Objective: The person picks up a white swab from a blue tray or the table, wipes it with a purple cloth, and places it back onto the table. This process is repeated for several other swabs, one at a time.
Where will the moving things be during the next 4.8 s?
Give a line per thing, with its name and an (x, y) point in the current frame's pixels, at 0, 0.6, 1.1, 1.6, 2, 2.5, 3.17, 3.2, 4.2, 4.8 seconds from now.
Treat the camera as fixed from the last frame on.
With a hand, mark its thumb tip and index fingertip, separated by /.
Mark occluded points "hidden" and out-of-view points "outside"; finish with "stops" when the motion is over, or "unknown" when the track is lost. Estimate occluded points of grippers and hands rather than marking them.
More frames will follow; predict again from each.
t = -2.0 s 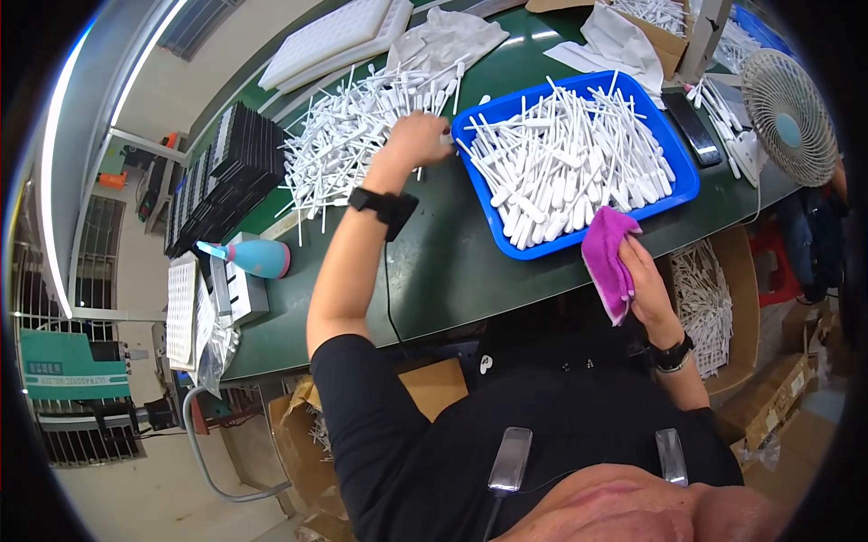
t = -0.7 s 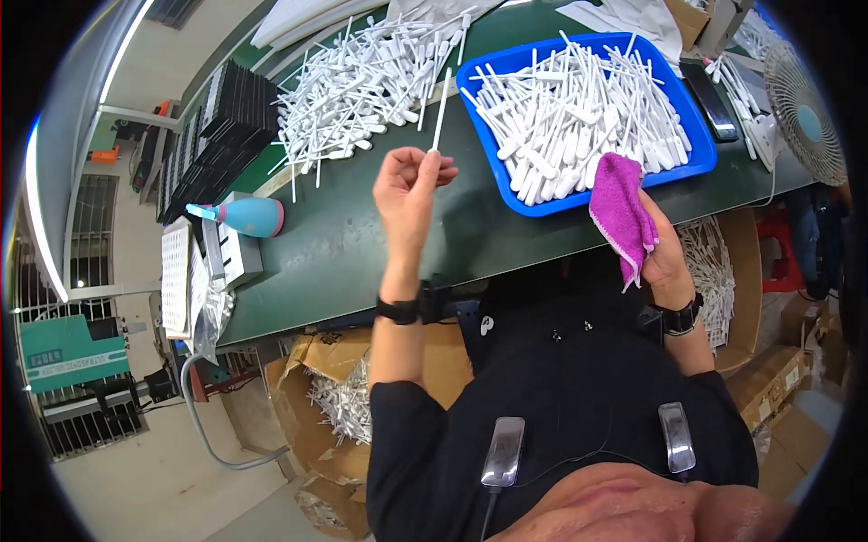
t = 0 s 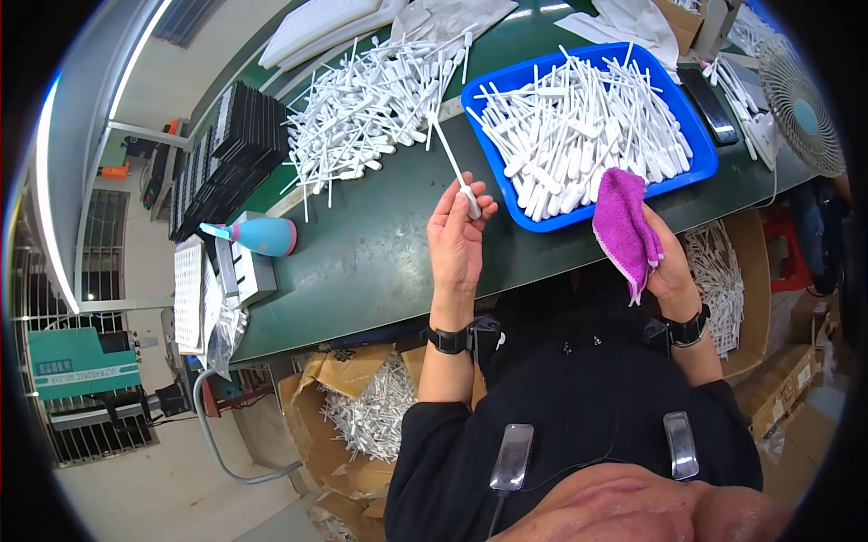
purple cloth: (625, 230) (622, 207) (632, 188) (620, 196) (620, 253) (650, 253) (656, 249) (657, 251) (643, 237) (643, 234)
white swab: (456, 168) (610, 258) (608, 237) (605, 215) (601, 196) (632, 64) hidden hidden hidden hidden
white swab: hidden hidden hidden hidden hidden hidden hidden hidden (440, 174) (464, 164)
left hand: (461, 195)/(468, 177) (608, 248)/(615, 259) (618, 239)/(617, 261) (610, 234)/(604, 246) (613, 182)/(621, 200) (654, 77)/(656, 93) (425, 83)/(414, 88) (424, 79)/(413, 84) (447, 215)/(453, 220) (461, 198)/(480, 199)
right hand: (644, 205)/(616, 195) (655, 187)/(628, 173) (651, 197)/(634, 178) (635, 199)/(611, 184) (628, 237)/(606, 240) (660, 241)/(640, 233) (675, 241)/(651, 229) (677, 242)/(653, 230) (659, 225)/(636, 214) (664, 216)/(638, 205)

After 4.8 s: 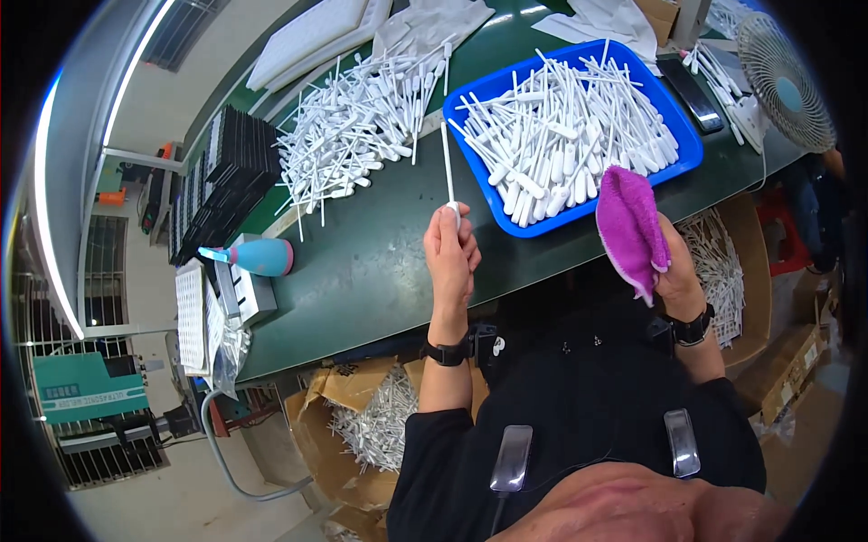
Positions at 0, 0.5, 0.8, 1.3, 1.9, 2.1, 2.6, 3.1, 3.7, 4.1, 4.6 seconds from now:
purple cloth: (631, 230) (673, 186) (608, 198) (624, 233) (658, 239) (656, 248) (646, 250) (658, 247) (593, 240) (601, 243) (604, 245)
white swab: (449, 176) (627, 249) (610, 199) (597, 164) hidden hidden hidden hidden hidden hidden hidden
white swab: hidden hidden hidden hidden hidden hidden hidden (425, 56) (412, 167) (443, 174) (437, 187)
left hand: (448, 210)/(467, 210) (614, 266)/(617, 286) (612, 241)/(598, 242) (567, 107)/(590, 137) (487, 34)/(477, 42) (445, 55)/(432, 57) (463, 60)/(457, 58) (434, 56)/(433, 57) (411, 162)/(407, 162) (449, 184)/(449, 159) (443, 197)/(436, 166)
right hand: (651, 211)/(623, 202) (678, 189)/(664, 183) (633, 199)/(615, 178) (624, 241)/(608, 237) (669, 232)/(653, 218) (671, 239)/(654, 230) (661, 236)/(643, 228) (670, 234)/(653, 226) (604, 221)/(582, 216) (611, 223)/(590, 219) (615, 224)/(592, 221)

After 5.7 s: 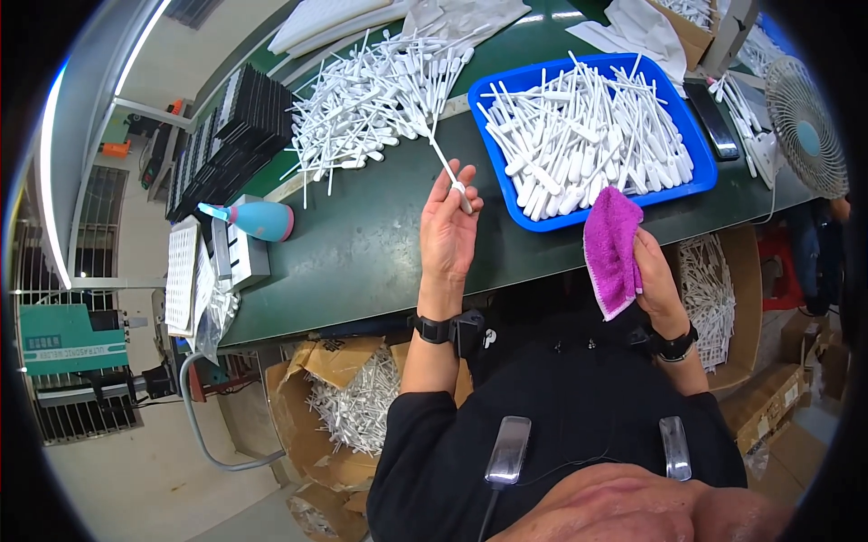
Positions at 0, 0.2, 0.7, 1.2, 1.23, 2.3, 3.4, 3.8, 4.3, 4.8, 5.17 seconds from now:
purple cloth: (612, 249) (610, 247) (632, 190) (675, 199) (682, 199) (615, 258) (677, 255) (675, 259) (637, 230) stops
white swab: (449, 169) (446, 166) (591, 227) (626, 257) (630, 252) (613, 195) hidden hidden hidden hidden hidden
white swab: hidden hidden hidden hidden hidden hidden hidden (458, 53) (421, 131) (432, 164) (430, 167)
left hand: (458, 189)/(456, 165) (456, 188)/(454, 163) (585, 244)/(599, 240) (609, 259)/(621, 273) (609, 260)/(621, 274) (616, 193)/(617, 196) (490, 40)/(479, 43) (470, 63)/(455, 59) (417, 137)/(417, 121) (436, 175)/(438, 161) (446, 184)/(443, 166)
right hand: (624, 232)/(603, 223) (624, 228)/(602, 219) (653, 192)/(635, 170) (673, 193)/(658, 199) (677, 192)/(664, 201) (629, 236)/(606, 225) (696, 258)/(681, 231) (696, 256)/(680, 233) (657, 219)/(634, 201) (656, 228)/(637, 203) (651, 223)/(629, 202)

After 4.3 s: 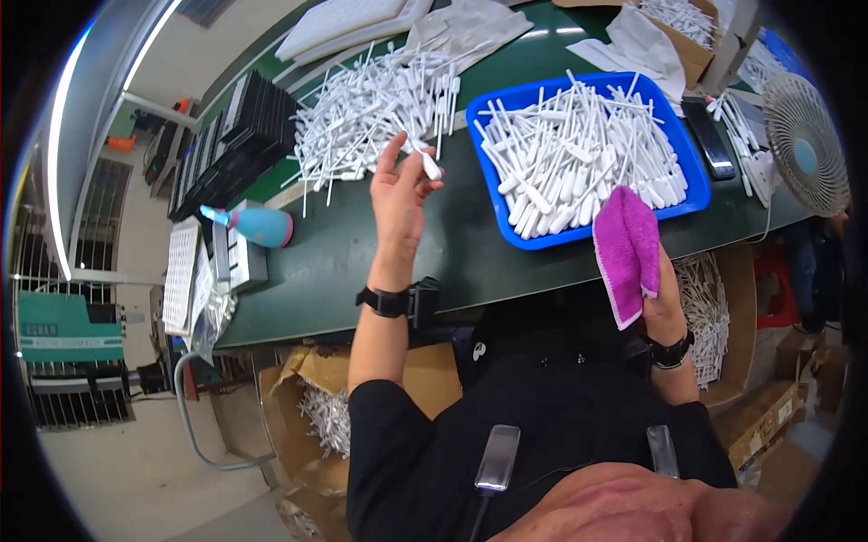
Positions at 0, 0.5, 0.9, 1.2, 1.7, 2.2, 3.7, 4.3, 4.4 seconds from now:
purple cloth: (627, 251) (623, 257) (621, 255) (621, 256) (621, 255) (597, 227) (647, 277) stops
white swab: (418, 149) (428, 181) (426, 185) (426, 182) (431, 185) (588, 245) (659, 212) hidden hidden
left hand: (413, 155)/(414, 139) (430, 193)/(434, 178) (440, 202)/(438, 184) (437, 205)/(441, 190) (440, 209)/(444, 196) (566, 261)/(572, 259) (660, 189)/(663, 209) (486, 69)/(472, 72) (466, 81)/(450, 80)
right hand: (647, 240)/(625, 221) (645, 249)/(626, 224) (640, 243)/(619, 223) (638, 243)/(618, 227) (640, 244)/(620, 226) (631, 231)/(608, 212) (659, 260)/(642, 237) (670, 285)/(662, 259) (668, 286)/(661, 260)

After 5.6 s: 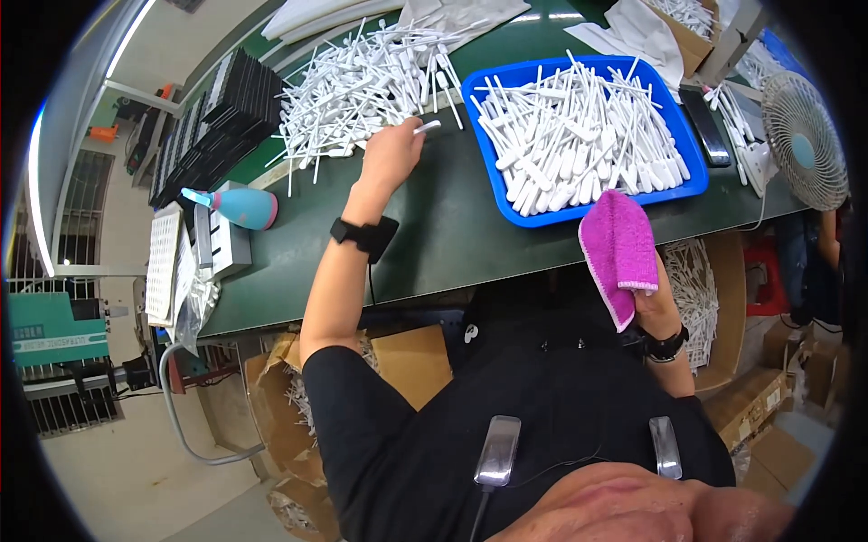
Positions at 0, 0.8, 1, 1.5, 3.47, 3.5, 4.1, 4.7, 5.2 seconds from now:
purple cloth: (618, 253) (615, 250) (611, 249) (639, 225) (638, 276) (642, 275) (640, 273) (617, 264) (599, 257)
white swab: (422, 130) (435, 160) (431, 159) (589, 258) (593, 78) (593, 78) hidden hidden hidden
white swab: hidden hidden hidden hidden hidden hidden (444, 96) (428, 154) (443, 136)
left hand: (423, 141)/(419, 130) (437, 186)/(431, 167) (430, 188)/(424, 169) (588, 274)/(588, 277) (608, 74)/(602, 90) (594, 69)/(585, 80) (449, 76)/(429, 77) (404, 121)/(410, 114) (424, 169)/(435, 167)
right hand: (639, 248)/(620, 224) (637, 244)/(615, 218) (635, 238)/(611, 217) (658, 224)/(626, 206) (649, 265)/(631, 231) (652, 265)/(632, 233) (657, 262)/(639, 230) unknown

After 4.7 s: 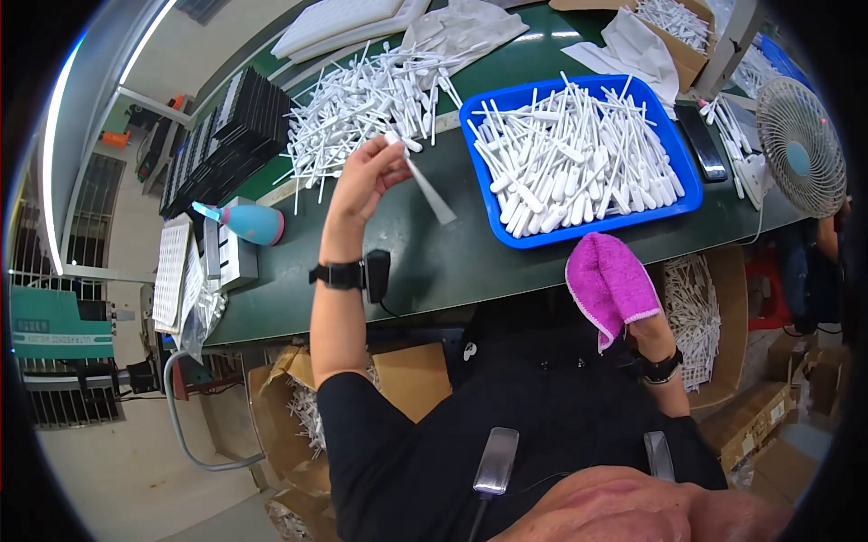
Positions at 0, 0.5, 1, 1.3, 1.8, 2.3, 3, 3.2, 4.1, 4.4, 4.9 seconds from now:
purple cloth: (604, 283) (586, 277) (592, 275) (599, 248) (614, 239) (662, 242) (627, 246) (650, 263) (629, 280) (646, 283) (641, 287)
white swab: (422, 180) (435, 163) (447, 171) (515, 187) (563, 203) (619, 269) (639, 224) (607, 269) (582, 105) hidden hidden
left hand: (399, 149)/(404, 142) (417, 196)/(427, 193) (422, 200)/(426, 198) (468, 199)/(463, 194) (525, 208)/(522, 201) (599, 283)/(601, 299) (608, 258)/(606, 246) (608, 256)/(604, 251) (595, 108)/(600, 129) (547, 90)/(540, 92) (441, 90)/(446, 91)

